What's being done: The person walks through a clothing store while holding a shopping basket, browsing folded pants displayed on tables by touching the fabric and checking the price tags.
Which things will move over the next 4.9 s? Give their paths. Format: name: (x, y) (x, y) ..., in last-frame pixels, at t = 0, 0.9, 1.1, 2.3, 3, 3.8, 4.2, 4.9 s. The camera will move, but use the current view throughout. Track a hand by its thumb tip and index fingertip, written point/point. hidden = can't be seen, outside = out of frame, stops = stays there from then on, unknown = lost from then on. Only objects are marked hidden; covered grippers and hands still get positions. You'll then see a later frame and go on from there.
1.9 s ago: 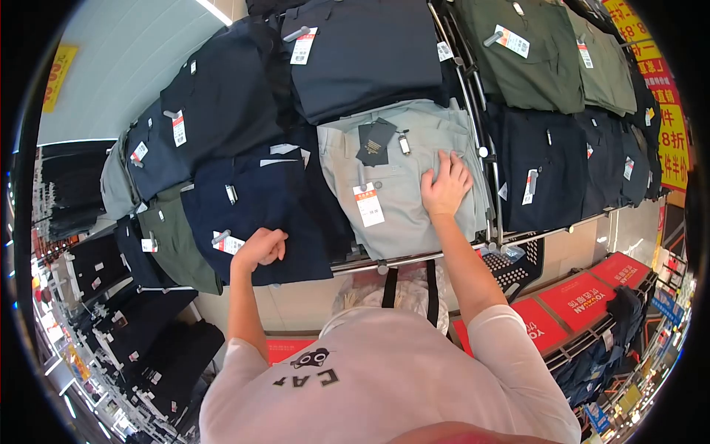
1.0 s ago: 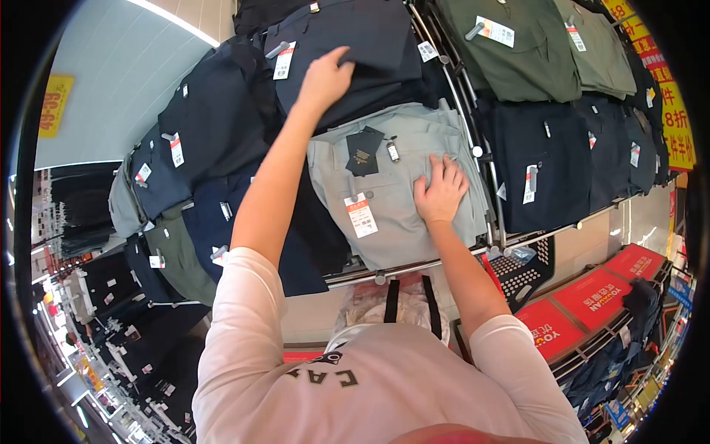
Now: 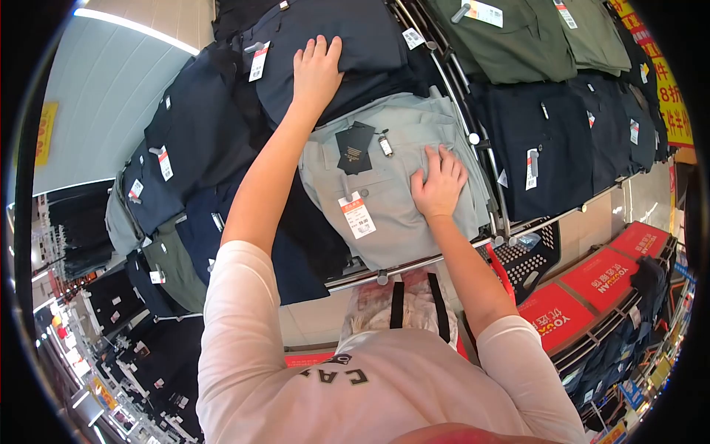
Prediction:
black shopping basket with red handle: (528, 255) (540, 279) (541, 282) (601, 257) (618, 231) (628, 225) (637, 226) (643, 240)
left hand: (340, 67)/(338, 35) (392, 289)/(398, 292) (421, 302)/(412, 302) (472, 263)/(465, 270) (475, 259)/(468, 260) (524, 206)/(514, 217) (522, 205)/(510, 214) (544, 203)/(534, 201)
right hand: (421, 171)/(430, 148) (505, 299)/(527, 293) (507, 305)/(512, 305) (578, 261)/(576, 261) (601, 246)/(599, 249) (608, 223)/(606, 226) (614, 212)/(615, 208) (596, 176)/(597, 170)

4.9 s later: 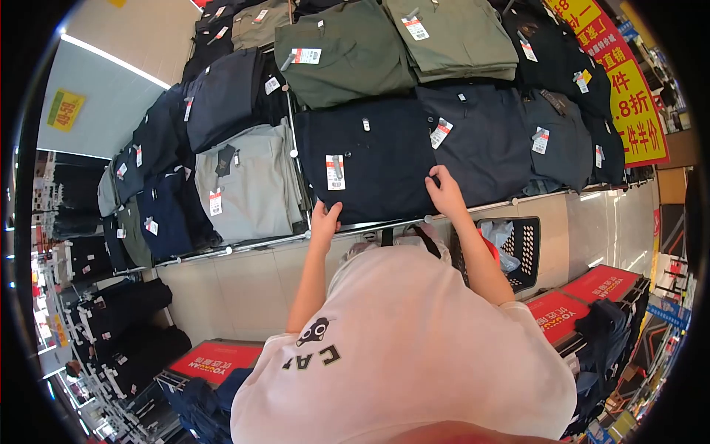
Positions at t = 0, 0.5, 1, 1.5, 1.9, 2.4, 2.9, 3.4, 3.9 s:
black shopping basket with red handle: (508, 251) (508, 251) (508, 251) (508, 251) (508, 251) (502, 255) (540, 257) (571, 255) (575, 237)
left hand: (340, 201)/(336, 201) (336, 206)/(335, 205) (328, 208)/(321, 210) (327, 210)/(331, 211) (325, 218)/(328, 218) (331, 216)/(332, 220) (330, 212)/(326, 216) (359, 213)/(346, 211) (432, 159)/(427, 154)
right hand: (427, 179)/(434, 174) (432, 192)/(438, 183) (438, 197)/(444, 195) (440, 204)/(434, 204) (471, 232)/(471, 232) (487, 279)/(504, 280) (514, 271)/(515, 274) (541, 265)/(541, 269) (551, 261)/(549, 266)

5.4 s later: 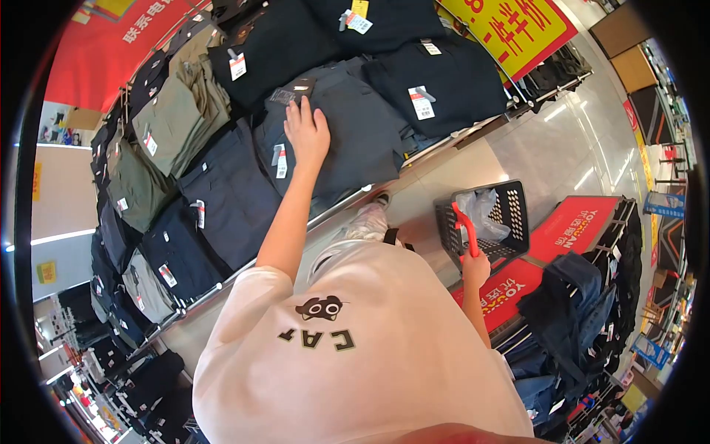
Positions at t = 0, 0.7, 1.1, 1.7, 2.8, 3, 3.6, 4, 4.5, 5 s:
black shopping basket with red handle: (483, 221) (493, 197) (421, 180) stops
left hand: (319, 117)/(304, 102) (328, 117)/(314, 98) (328, 117)/(315, 98) (292, 153)/(279, 170) (178, 179)/(192, 178) (159, 168)/(172, 168) (155, 170)/(156, 170) (164, 193)/(170, 191) (235, 97)/(239, 105) (239, 94)/(243, 104)
right hand: (470, 249)/(473, 253) (488, 247)/(490, 254) (492, 175)/(500, 174) (360, 93)/(368, 91) (224, 106)/(232, 88) (189, 110)/(208, 88) (199, 102)/(207, 100) (234, 83)/(237, 85) (307, 43)/(323, 28) (313, 33)/(321, 37)

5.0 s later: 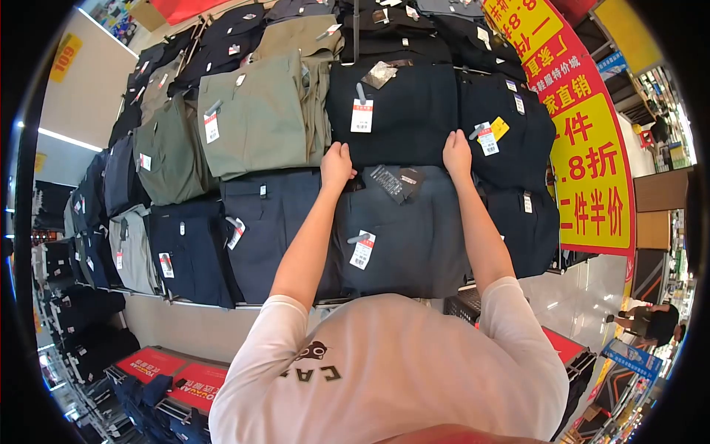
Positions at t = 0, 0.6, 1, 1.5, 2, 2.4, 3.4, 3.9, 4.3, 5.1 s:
black shopping basket with red handle: (465, 303) (465, 303) (465, 303) (506, 342) (520, 336) (521, 330) (551, 298) stops
folded black pants with yellow tag: (505, 131) (505, 131) (505, 131) (505, 131) (505, 131) (505, 131) (512, 138) (514, 135) (514, 130) (518, 142)
left hand: (347, 146)/(345, 158) (342, 195)/(347, 200) (378, 278)/(379, 287) (429, 294)/(428, 301) (449, 301)/(447, 306) (454, 282)/(453, 288) (488, 168)/(473, 169) (479, 150)/(474, 152) (477, 142)/(470, 142) (483, 249)/(478, 250)
right hand: (451, 131)/(454, 137) (470, 228)/(473, 225) (478, 318)/(482, 317) (489, 347)/(493, 345) (520, 349)/(522, 347) (529, 350)/(520, 349) (540, 171)/(543, 167) (546, 159)/(546, 160) (543, 154)/(544, 155) (557, 221)/(560, 218)

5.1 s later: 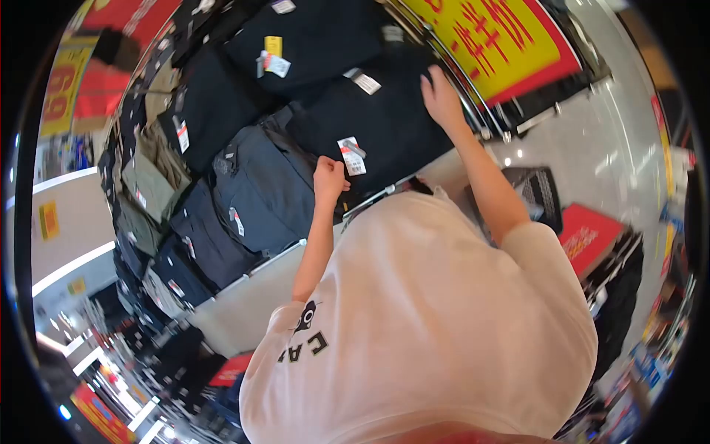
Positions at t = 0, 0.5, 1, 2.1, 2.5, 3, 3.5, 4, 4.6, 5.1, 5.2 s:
black shopping basket with red handle: (527, 200) (540, 241) (569, 241) (628, 151) (635, 123) (628, 93) (622, 67) (604, 38) (571, 7) outside outside
left hand: (339, 165)/(339, 168) (387, 195)/(384, 205) (504, 239)/(495, 237) (567, 143)/(562, 147) (573, 162)/(567, 166) (597, 136)/(596, 142) (614, 104)/(613, 108) (633, 144)/(630, 149) (611, 90)/(612, 94) (617, 55)/(623, 62) (612, 45)/(620, 54)
right hand: (422, 79)/(430, 72) (516, 262)/(532, 263) (538, 271)/(538, 274) (620, 183)/(620, 187) (638, 160)/(638, 161) (646, 134)/(647, 134) (644, 100)/(644, 99) (630, 61)/(630, 60) (603, 22)/(604, 22) (594, 11)/(592, 10) (593, 9)/(592, 8)

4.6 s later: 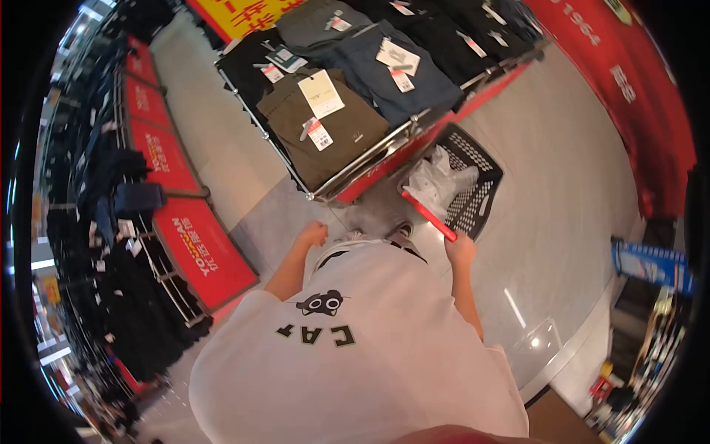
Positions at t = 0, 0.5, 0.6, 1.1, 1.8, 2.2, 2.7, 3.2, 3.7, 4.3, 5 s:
black shopping basket with red handle: (453, 182) (461, 172) (464, 171) (480, 164) (491, 140) stops
left hand: (329, 227)/(329, 234) (346, 196)/(343, 215) (354, 181)/(348, 201) (358, 134)/(356, 156) (372, 128)/(380, 141) (309, 150)/(315, 154) (319, 136)/(313, 142) (318, 133)/(306, 135) (315, 135)/(294, 131) (309, 132)/(297, 136) (329, 128)/(322, 142)
right hand: (447, 232)/(452, 239) (465, 221)/(470, 224) (469, 222)/(473, 223) (484, 198)/(488, 201) (478, 123)/(482, 127) (428, 115)/(429, 118) (398, 82)/(417, 70) (392, 86)/(408, 75) stops

